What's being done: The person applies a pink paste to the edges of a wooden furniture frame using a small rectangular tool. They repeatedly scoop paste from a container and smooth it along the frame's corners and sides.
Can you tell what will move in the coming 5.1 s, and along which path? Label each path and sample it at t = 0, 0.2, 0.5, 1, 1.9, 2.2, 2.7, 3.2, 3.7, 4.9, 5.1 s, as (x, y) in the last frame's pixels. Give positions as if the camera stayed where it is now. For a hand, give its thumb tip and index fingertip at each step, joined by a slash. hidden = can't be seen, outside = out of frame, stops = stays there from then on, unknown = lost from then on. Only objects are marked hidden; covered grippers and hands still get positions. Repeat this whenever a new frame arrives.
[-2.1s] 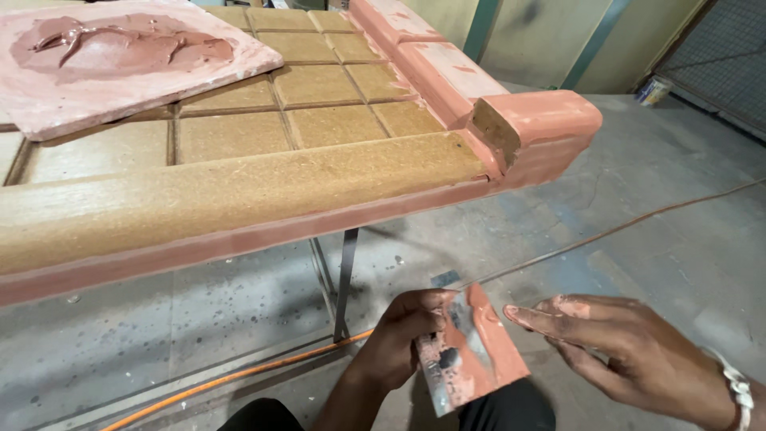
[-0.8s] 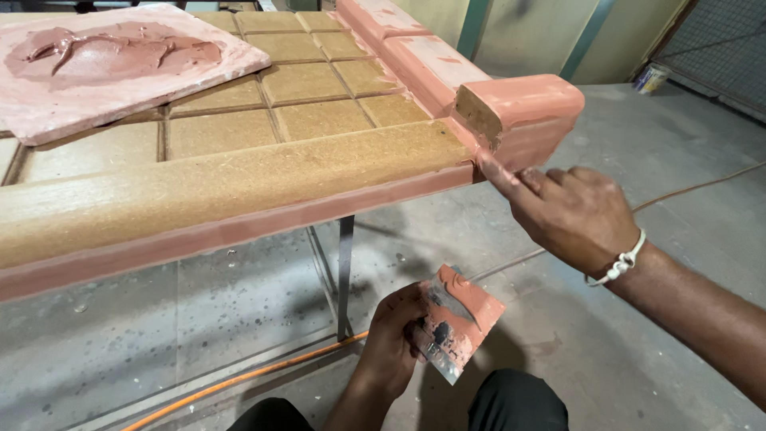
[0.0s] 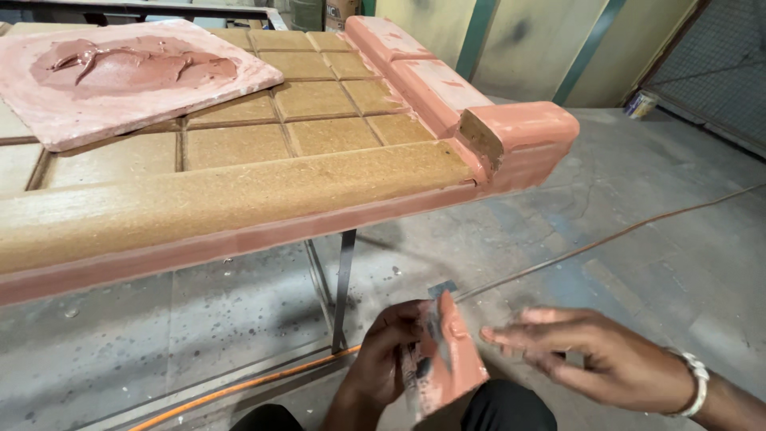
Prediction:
small rectangular metal putty scraper: (443, 356) (467, 350) (452, 309) (443, 317) (381, 317) (387, 328) (392, 321) (405, 330) (392, 327) (391, 340) (394, 375)
left hand: (413, 333)/(426, 310) (436, 321)/(448, 301) (415, 292)/(433, 276) (409, 298)/(425, 278) (356, 300)/(375, 278) (357, 311)/(378, 292) (367, 305)/(392, 282) (377, 307)/(396, 297) (367, 300)/(387, 288) (361, 325)/(379, 299) (356, 360)/(380, 332)
right hand: (534, 361)/(486, 325) (530, 340)/(480, 315) (528, 236)/(500, 187) (502, 255)/(480, 195) (433, 235)/(482, 168) (422, 294)/(404, 243) (464, 225)/(458, 166) (491, 263)/(486, 205) (467, 259)/(509, 189) (455, 347)/(401, 312) (460, 363)/(434, 343)

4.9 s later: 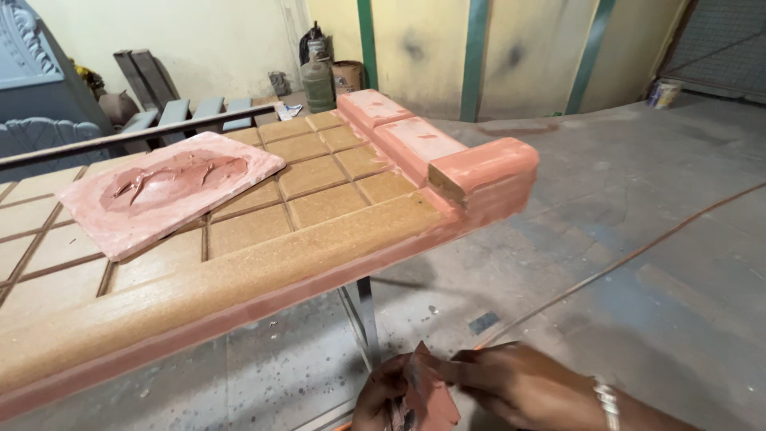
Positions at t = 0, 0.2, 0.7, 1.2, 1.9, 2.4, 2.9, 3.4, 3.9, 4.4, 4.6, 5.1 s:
small rectangular metal putty scraper: (429, 391) (438, 429) outside outside outside outside outside outside outside (353, 405) (268, 386) (224, 321)
left hand: (396, 379)/(410, 350) (397, 417)/(416, 385) outside/(406, 416) outside/(392, 408) outside/(354, 424) outside/(357, 418) outside outside outside (316, 397)/(350, 375) (226, 376)/(270, 353) (159, 287)/(254, 242)
right hand: (485, 389)/(424, 361) (494, 406)/(463, 388) (513, 401)/(457, 409) (415, 276)/(390, 281) (409, 300)/(380, 311) (420, 389)/(362, 414) (364, 378)/(321, 405) (395, 403)/(345, 419) (390, 392)/(323, 388) outside (402, 355)/(318, 334) (528, 232)/(310, 111)

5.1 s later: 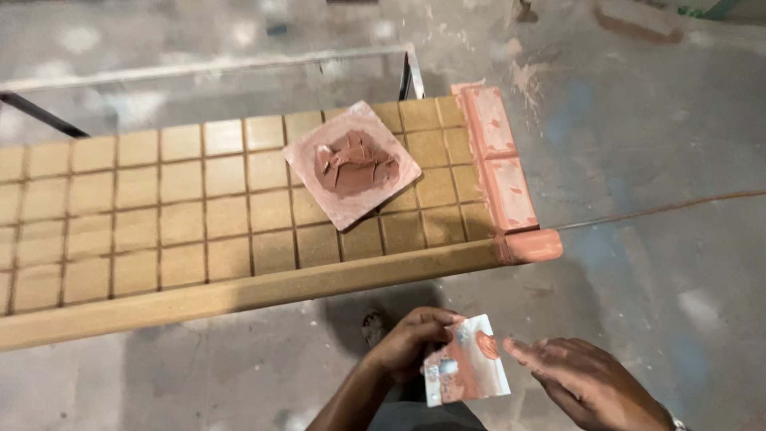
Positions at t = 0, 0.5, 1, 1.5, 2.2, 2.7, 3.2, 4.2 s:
small rectangular metal putty scraper: (467, 360) (473, 393) (378, 321) (337, 157) (331, 184) (375, 198) (480, 246) (436, 253)
left hand: (447, 339)/(468, 328) (450, 366)/(467, 353) (349, 314)/(369, 288) (325, 212)/(332, 217) (315, 213)/(321, 218) (329, 232)/(336, 235) (391, 257)/(396, 265) (384, 276)/(389, 281)
right hand: (536, 377)/(504, 335) (544, 423)/(508, 380) (432, 335)/(412, 302) (344, 167)/(343, 151) (329, 184)/(326, 171) (380, 208)/(372, 197) (484, 268)/(477, 239) (441, 268)/(430, 247)

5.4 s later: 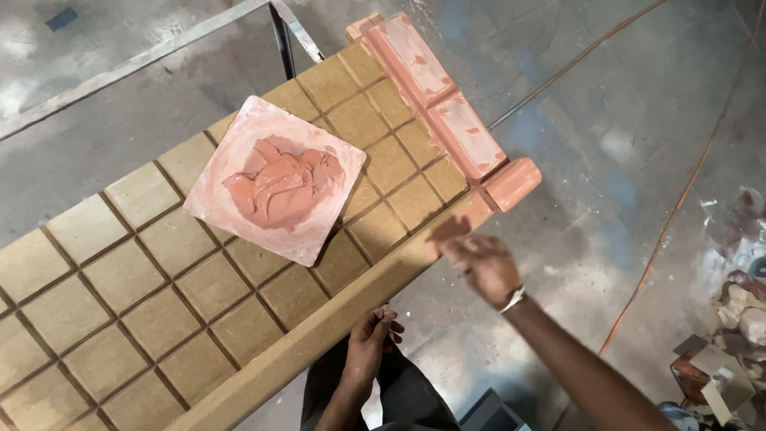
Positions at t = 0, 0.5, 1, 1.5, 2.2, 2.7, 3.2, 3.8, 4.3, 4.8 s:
small rectangular metal putty scraper: (460, 251) (482, 237) (444, 273) (445, 241) (288, 385) outside outside outside outside outside
left hand: (390, 314)/(395, 321) (391, 313)/(394, 320) (392, 317)/(397, 323) (387, 325)/(392, 330) outside outside outside outside outside outside
right hand: (469, 265)/(451, 249) (491, 247)/(472, 226) (456, 278)/(443, 255) (447, 250)/(441, 239) (309, 391)/(279, 374) outside outside outside outside outside

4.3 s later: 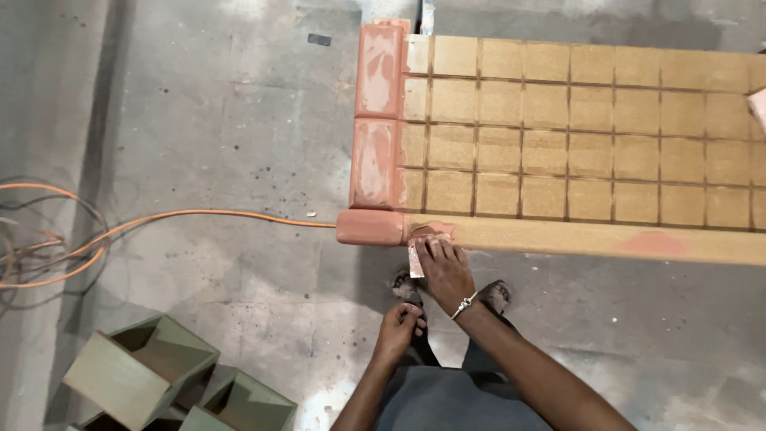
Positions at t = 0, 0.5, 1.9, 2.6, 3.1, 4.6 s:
small rectangular metal putty scraper: (420, 256) (423, 243) outside outside outside outside
left hand: (416, 312)/(420, 316) (409, 316)/(414, 318) outside outside outside outside/(760, 308)
right hand: (428, 266)/(420, 240) (430, 258)/(429, 242) outside outside outside outside

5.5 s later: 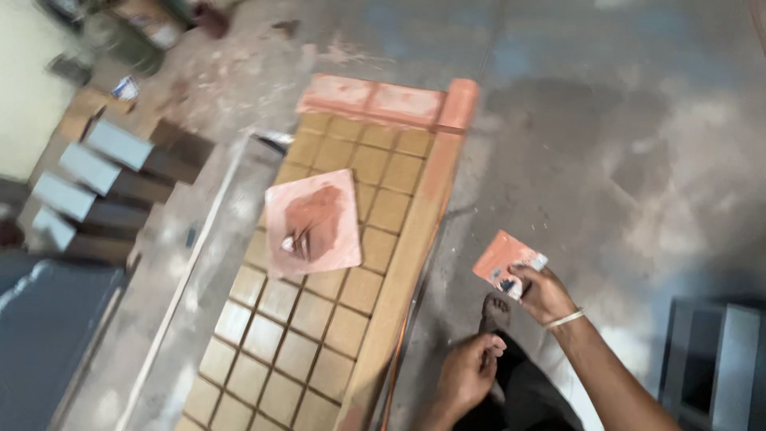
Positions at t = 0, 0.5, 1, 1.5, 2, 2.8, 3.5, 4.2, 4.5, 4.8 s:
small rectangular metal putty scraper: (509, 265) (489, 249) (478, 277) (484, 262) (471, 262) (448, 264) (431, 266) (434, 264) (440, 261) (456, 257)
left hand: (496, 354)/(497, 345) (488, 291)/(490, 279) (452, 285)/(458, 275) (464, 268)/(464, 255) (454, 268)/(456, 249) (437, 271)/(440, 250) (421, 277)/(420, 255) (426, 275)/(426, 254) (430, 270)/(431, 251) (440, 263)/(442, 246)
right hand: (518, 267)/(512, 262) (506, 251)/(495, 256) (539, 240)/(499, 226) (545, 258)/(511, 253) (458, 182)/(465, 133) (442, 203)/(437, 180) (438, 215)/(426, 186) (478, 150)/(462, 136) (485, 139)/(468, 126) (482, 224)/(465, 212)

